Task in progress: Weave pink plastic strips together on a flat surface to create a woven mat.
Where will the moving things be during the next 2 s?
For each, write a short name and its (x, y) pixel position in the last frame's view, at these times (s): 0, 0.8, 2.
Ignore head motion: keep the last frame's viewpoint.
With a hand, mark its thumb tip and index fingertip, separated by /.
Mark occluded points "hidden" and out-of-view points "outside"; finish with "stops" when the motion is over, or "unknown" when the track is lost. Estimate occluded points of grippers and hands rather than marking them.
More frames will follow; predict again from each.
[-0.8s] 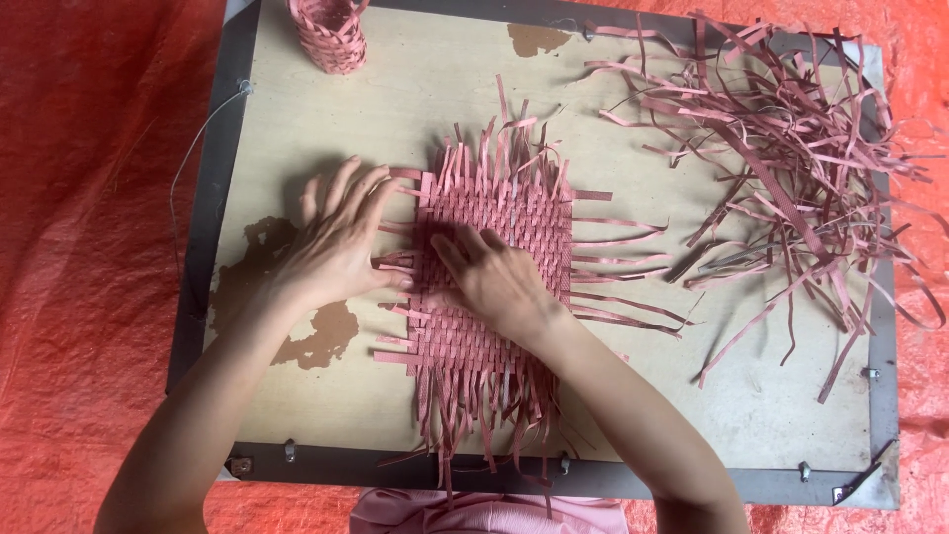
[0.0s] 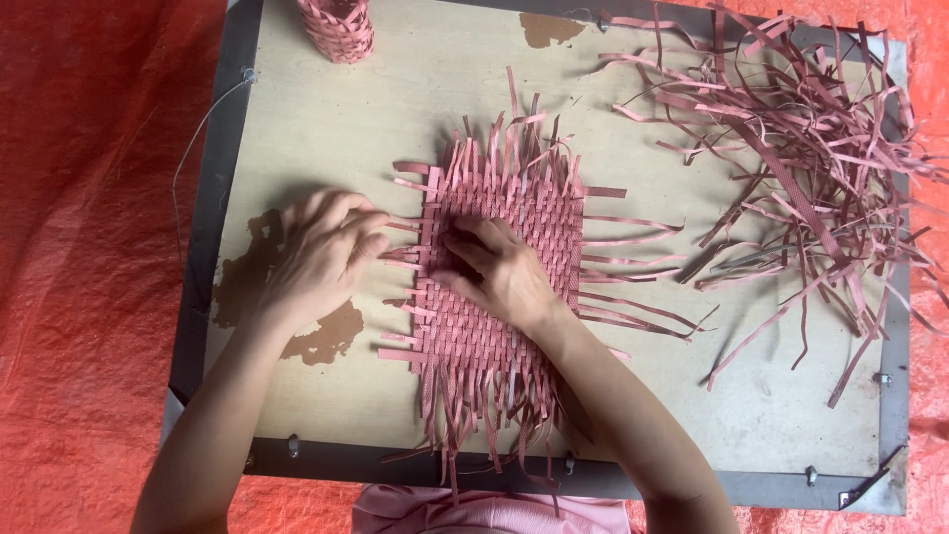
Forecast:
pink plastic weaving strip: (402, 224) (407, 230) (438, 231)
left hand: (389, 241)/(382, 220) (388, 232)/(393, 230) (426, 254)/(410, 246)
right hand: (432, 280)/(446, 249) (457, 264)/(450, 240) (451, 258)/(449, 241)

